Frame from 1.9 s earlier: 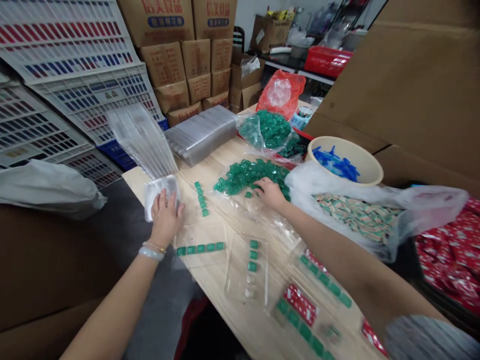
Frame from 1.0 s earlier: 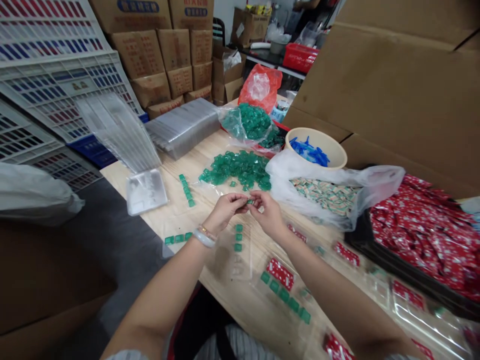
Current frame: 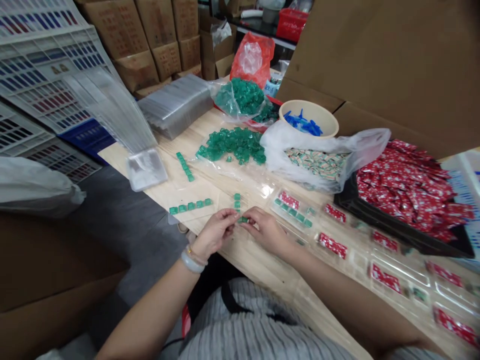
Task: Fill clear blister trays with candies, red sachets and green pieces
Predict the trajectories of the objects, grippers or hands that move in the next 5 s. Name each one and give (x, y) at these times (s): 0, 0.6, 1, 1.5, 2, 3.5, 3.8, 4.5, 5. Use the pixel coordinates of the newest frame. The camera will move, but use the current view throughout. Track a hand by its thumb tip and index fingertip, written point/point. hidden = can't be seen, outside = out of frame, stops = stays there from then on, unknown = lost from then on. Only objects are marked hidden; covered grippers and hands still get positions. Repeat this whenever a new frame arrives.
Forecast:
clear blister insert with green pieces: (235, 212) (235, 212) (235, 212) (235, 212) (235, 212) (235, 212) (234, 211) (233, 228) (410, 240)
clear blister insert with green pieces: (191, 207) (191, 207) (191, 207) (191, 207) (191, 207) (191, 207) (190, 206) (181, 211) hidden
green square piece: (228, 199) (222, 218) (235, 215) (237, 219) (239, 238) (241, 209) hidden hidden hidden
left hand: (237, 211)/(233, 212) (226, 221)/(226, 212) (239, 221)/(239, 210) (240, 220)/(243, 213) (241, 238)/(240, 242) (284, 85)/(299, 116) (203, 216)/(205, 195) (176, 221)/(188, 206) unknown
right hand: (242, 222)/(241, 218) (245, 220)/(236, 215) (240, 218)/(235, 217) (245, 219)/(243, 224) (245, 239)/(241, 235) (279, 118)/(290, 93) (223, 223)/(225, 194) (231, 249)/(223, 234) outside/(454, 257)

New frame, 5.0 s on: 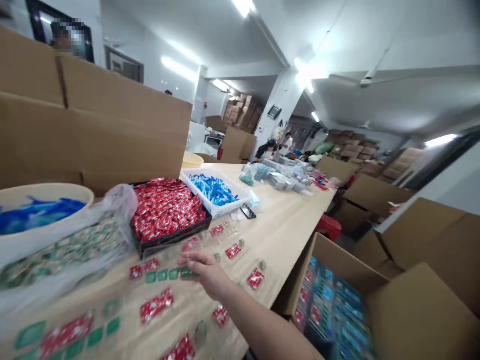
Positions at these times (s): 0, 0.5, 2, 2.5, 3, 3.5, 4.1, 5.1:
clear blister insert with green pieces: (163, 272) (181, 259) (157, 275) stops
clear blister insert with green pieces: hidden hidden (171, 304) (172, 256) (170, 313) (165, 324) (173, 313) (66, 354)
right hand: (186, 265)/(181, 259) (189, 251)/(186, 248) (181, 278)/(187, 284) (191, 267)/(194, 267) (190, 284)/(192, 279) (186, 313)/(181, 311) (187, 289)/(189, 291) (167, 251)/(165, 256)

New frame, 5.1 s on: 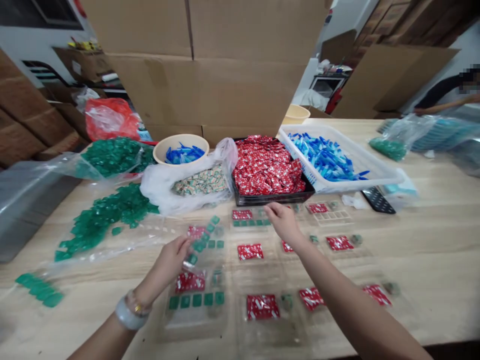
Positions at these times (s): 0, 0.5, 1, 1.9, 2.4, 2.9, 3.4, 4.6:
left hand: (194, 240)/(197, 247) (191, 181)/(191, 184) (194, 183)/(197, 180) (190, 183)/(192, 181) (190, 178)/(192, 176) (193, 177)/(196, 177) (180, 184)/(182, 182) (190, 177)/(192, 177)
right hand: (264, 208)/(260, 211) (214, 178)/(214, 181) (209, 181)/(206, 181) (203, 182)/(202, 183) (197, 176)/(198, 179) (196, 176)/(197, 180) (204, 177)/(203, 179) (193, 177)/(195, 179)

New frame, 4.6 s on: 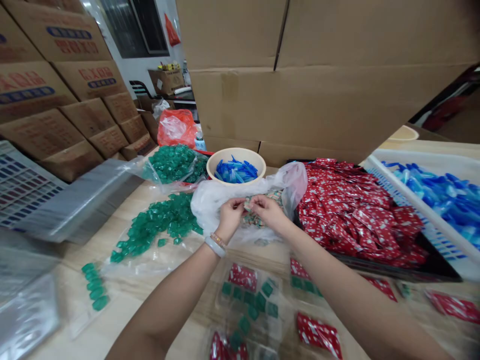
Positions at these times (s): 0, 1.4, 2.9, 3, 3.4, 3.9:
small wrapped candy: (247, 205) (369, 345) (347, 337) stops
left hand: (246, 204)/(247, 202) (261, 233)/(261, 220) (226, 173)/(248, 183) (218, 175)/(245, 187) (231, 316)/(230, 311) (236, 324)/(227, 325)
right hand: (249, 204)/(251, 206) (379, 343)/(375, 345) (241, 186)/(237, 176) (241, 206)/(241, 182) (290, 326)/(284, 305) (313, 349)/(301, 308)

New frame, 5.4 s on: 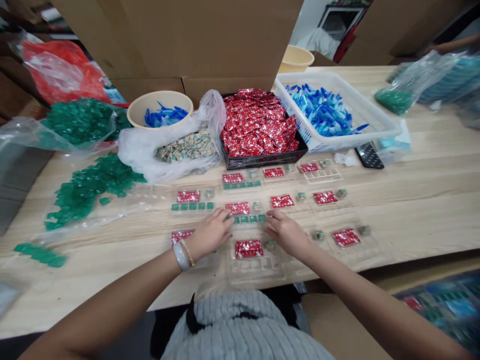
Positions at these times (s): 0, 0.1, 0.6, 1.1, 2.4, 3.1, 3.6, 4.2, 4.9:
clear blister insert with green pieces: (245, 217) (243, 218) (242, 217) (242, 217) (242, 217) (242, 217) (242, 217) (243, 228) (199, 225)
clear blister insert with green pieces: (40, 254) (40, 254) (40, 254) (82, 266) (246, 264) (244, 260) (244, 260) (243, 226) (198, 224)
clear tray with red sachet and green pieces: (189, 243) (189, 243) (189, 243) (189, 243) (189, 243) (191, 241) (197, 265) (243, 220) (196, 217)
clear tray with red sachet and green pieces: (193, 200) (193, 200) (193, 200) (193, 200) (193, 200) (193, 200) (193, 200) (193, 200) (197, 223)
clear tray with red sachet: (254, 255) (254, 255) (254, 255) (254, 255) (254, 255) (254, 255) (243, 254) (243, 224) (196, 220)
clear tray with red sachet: (243, 212) (243, 212) (243, 212) (243, 212) (243, 212) (243, 212) (243, 212) (243, 226) (197, 222)
left hand: (230, 233)/(233, 222) (233, 234)/(235, 226) (111, 227)/(116, 237) (103, 288)/(89, 270) (230, 306)/(240, 273) (176, 247)/(164, 231) (179, 267)/(181, 262) unknown
right hand: (266, 226)/(262, 222) (264, 228)/(260, 224) (178, 204)/(173, 203) (93, 258)/(85, 249) (258, 293)/(253, 272) (245, 282)/(238, 258) (267, 267)/(265, 254) (261, 215)/(262, 216) (209, 205)/(211, 205)

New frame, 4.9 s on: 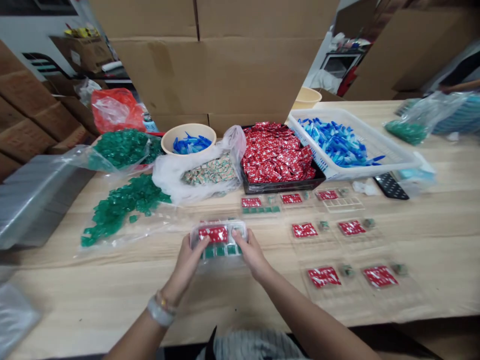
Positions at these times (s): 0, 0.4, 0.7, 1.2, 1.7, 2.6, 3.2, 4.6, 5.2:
short stack of clear blister trays: (13, 316) (13, 316) (13, 316) (13, 316) (13, 316) (79, 299) (87, 298) (88, 293) (91, 283)
clear blister insert with green pieces: (260, 207) (263, 209) (250, 215) (258, 205) stops
clear blister insert with green pieces: (221, 249) (263, 206) (250, 213) (258, 202) stops
clear blister insert with green pieces: (221, 248) (263, 206) (250, 211) (258, 201) stops
clear tray with red sachet and green pieces: (219, 241) (263, 201) (251, 207) (258, 197) stops
clear tray with red sachet and green pieces: (219, 247) (263, 207) (250, 213) (258, 202) stops
clear tray with red sachet: (219, 244) (263, 204) (250, 209) (258, 199) stops
clear tray with red sachet: (219, 246) (263, 205) (250, 211) (258, 201) stops
clear tray with red sachet: (259, 204) (263, 209) (250, 217) (259, 206) stops
empty clear blister tray: hidden hidden hidden hidden (148, 234) (144, 264) (140, 290) stops
empty clear blister tray: hidden hidden hidden hidden hidden hidden (64, 305) (63, 300) (150, 297)
right hand: (236, 230)/(235, 229) (277, 191)/(272, 198) (266, 195)/(264, 200) (276, 191)/(281, 193) (178, 230)/(176, 221) (88, 302)/(77, 309) (87, 296)/(94, 293) (77, 318)/(87, 313) (145, 315)/(149, 313)

